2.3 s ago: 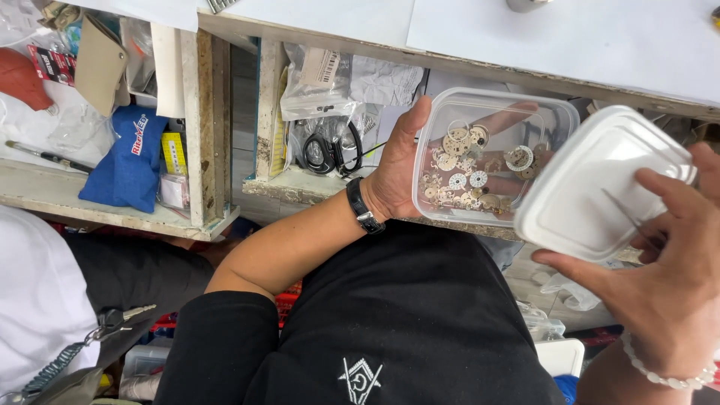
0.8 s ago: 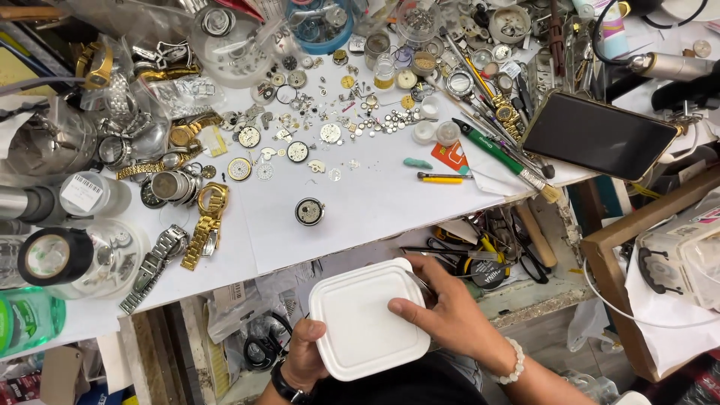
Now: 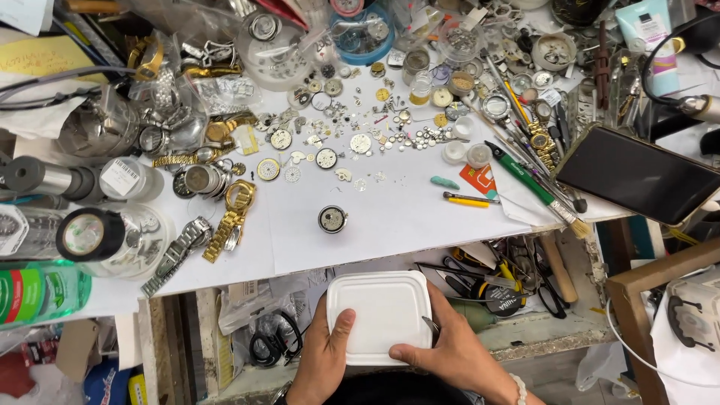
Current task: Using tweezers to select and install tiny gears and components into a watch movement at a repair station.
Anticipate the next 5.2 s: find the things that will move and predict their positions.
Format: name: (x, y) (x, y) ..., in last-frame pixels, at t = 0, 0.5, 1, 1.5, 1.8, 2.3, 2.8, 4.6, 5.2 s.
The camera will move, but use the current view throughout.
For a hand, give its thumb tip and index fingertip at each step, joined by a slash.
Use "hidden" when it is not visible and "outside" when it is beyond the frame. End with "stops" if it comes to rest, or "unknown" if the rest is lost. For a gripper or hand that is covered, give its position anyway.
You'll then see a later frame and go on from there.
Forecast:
clear plastic container of watch parts: (379, 322) (376, 325) (377, 338) (359, 337) (344, 336) (304, 343) outside hidden hidden
white plastic lid: (379, 318) (376, 322) (376, 335) (358, 336) (343, 334) (302, 341) outside hidden hidden
long steel tweezers: (432, 327) (432, 328) (431, 300) (413, 298) (400, 304) (370, 302) (361, 307) (348, 344) (341, 349)
left hand: (346, 309)/(347, 287) (340, 316)/(352, 303) (337, 320)/(341, 308) (308, 314)/(322, 305) (294, 314)/(304, 305) (231, 381)/(236, 328) outside outside outside
right hand: (393, 351)/(414, 277) (389, 347)/(413, 280) (402, 303)/(403, 295) (386, 308)/(388, 295) (368, 312)/(377, 314) (342, 313)/(349, 298) (346, 326)/(350, 303) (333, 357)/(340, 334) (331, 355)/(331, 338)

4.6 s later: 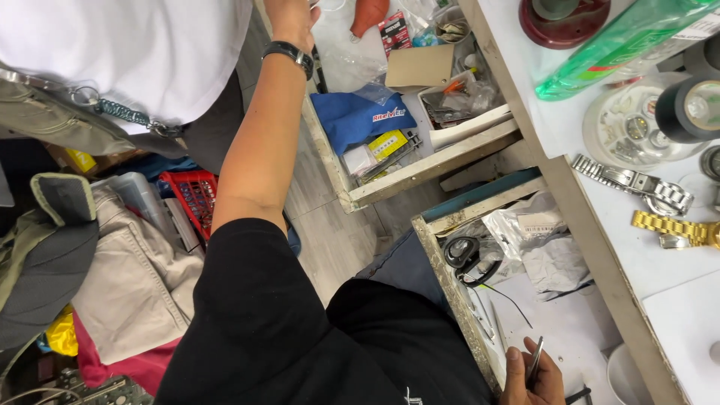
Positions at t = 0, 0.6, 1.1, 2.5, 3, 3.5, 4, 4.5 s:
long steel tweezers: (534, 362) (533, 360) (566, 389) outside outside outside outside (537, 392)
thin-framed eyeglasses: (486, 312) (486, 312) (486, 312) (486, 312) (484, 313) (495, 327) (529, 344) (546, 317)
right hand: (514, 348)/(529, 343) (521, 349)/(531, 341) (560, 375)/(575, 369) outside outside outside outside (530, 389)/(534, 387)

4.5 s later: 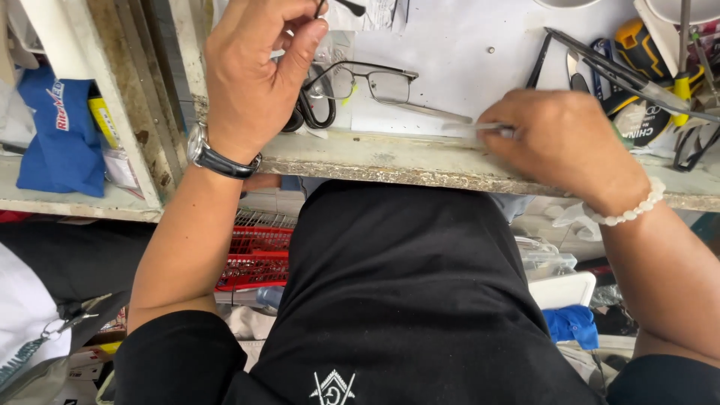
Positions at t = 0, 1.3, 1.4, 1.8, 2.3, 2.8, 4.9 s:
long steel tweezers: (484, 128) (570, 120) (640, 105) outside outside (671, 76) hidden
thin-framed eyeglasses: (360, 83) (389, 74) (397, 79) (414, 86) (408, 91) (409, 107) hidden
green rubber air blower: (619, 135) (594, 133) (645, 123) outside outside outside outside
left hand: (313, 20)/(311, 16) (327, 14)/(314, 16) (331, 16)/(320, 20) (342, 21)/(338, 20) (366, 47)/(375, 27) (380, 69)/(392, 62) outside
right hand: (473, 137)/(480, 124) (571, 148)/(592, 116) (605, 132)/(628, 96) outside outside (707, 60)/(711, 43) unknown

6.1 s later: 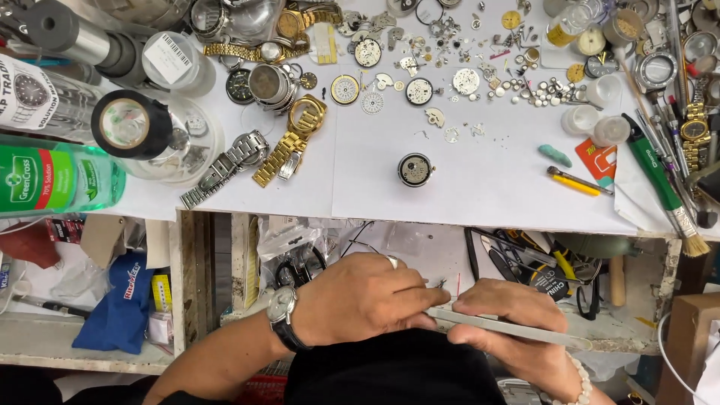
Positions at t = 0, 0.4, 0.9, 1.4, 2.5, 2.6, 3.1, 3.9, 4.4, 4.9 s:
long steel tweezers: (506, 327) (505, 321) (516, 337) outside (552, 210) stops
small yellow screwdriver: (575, 186) (575, 186) (575, 186) (575, 186) (589, 183) (614, 167) (628, 125) (531, 209) (456, 196) (453, 192)
left hand: (432, 321)/(443, 294) (439, 312)/(408, 296) (428, 327)/(421, 316) (440, 216)/(411, 149) (426, 193)/(416, 136) (426, 192)/(416, 135) (422, 191)/(416, 135) (425, 192)/(407, 133) stops
right hand: (452, 339)/(458, 310) (457, 323)/(461, 319) (482, 343)/(483, 326) (679, 298)/(696, 268) (596, 179)/(600, 181) (623, 170)/(619, 168) (618, 123)/(621, 119) (526, 206)/(538, 195) (450, 200)/(456, 193) (446, 198)/(453, 190)

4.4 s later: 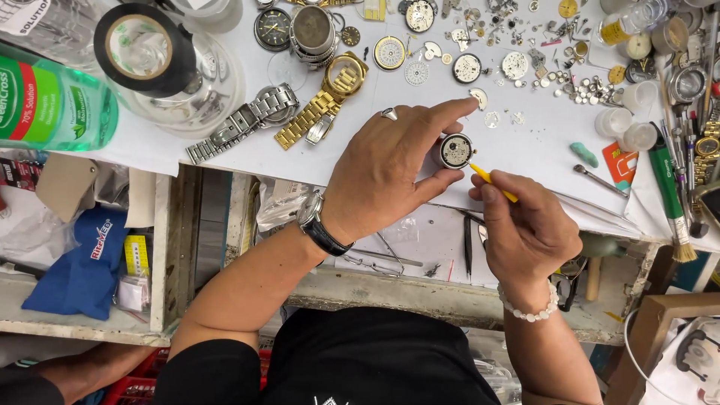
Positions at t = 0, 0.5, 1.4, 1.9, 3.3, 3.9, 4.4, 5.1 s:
long steel tweezers: (591, 209) (591, 209) (591, 209) (578, 208) (516, 225) (516, 226) (516, 222) (515, 220)
small yellow screwdriver: (491, 181) (488, 177) (581, 181) stops
right hand: (489, 185)/(498, 178) (485, 182)/(495, 175) (586, 187)/(589, 192) (597, 217)/(604, 209) (491, 201)/(509, 200) (489, 204)/(506, 202) stops

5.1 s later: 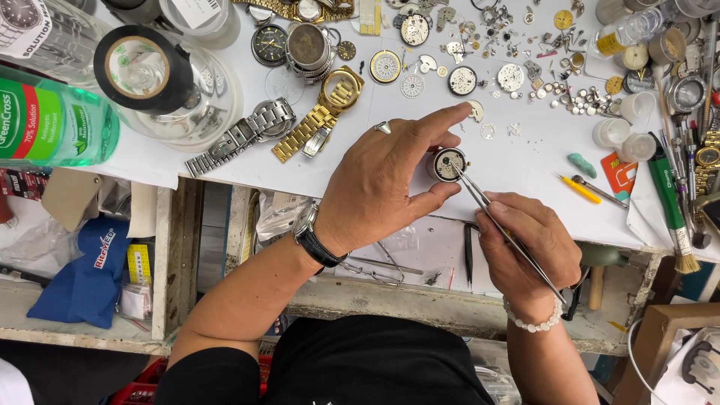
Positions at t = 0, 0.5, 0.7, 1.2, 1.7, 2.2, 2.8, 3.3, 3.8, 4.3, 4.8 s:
long steel tweezers: (507, 233) (508, 234) (507, 234) (509, 234) (509, 234) (510, 237) (562, 239) (562, 229) (561, 231) (521, 254) (551, 267)
watch movement on round metal holder: (450, 164) (449, 165) (449, 165) (449, 166) (449, 165) (448, 164) (448, 162) (448, 162) (453, 162) (454, 152) (460, 152)
right hand: (482, 214)/(495, 211) (483, 214)/(497, 213) (482, 214)/(495, 211) (483, 214)/(497, 212) (483, 214)/(497, 213) (486, 216)/(500, 216) (551, 220)/(567, 210) (553, 211)/(567, 204) (555, 212)/(564, 209) (514, 245)/(503, 240) (535, 253)/(550, 242)

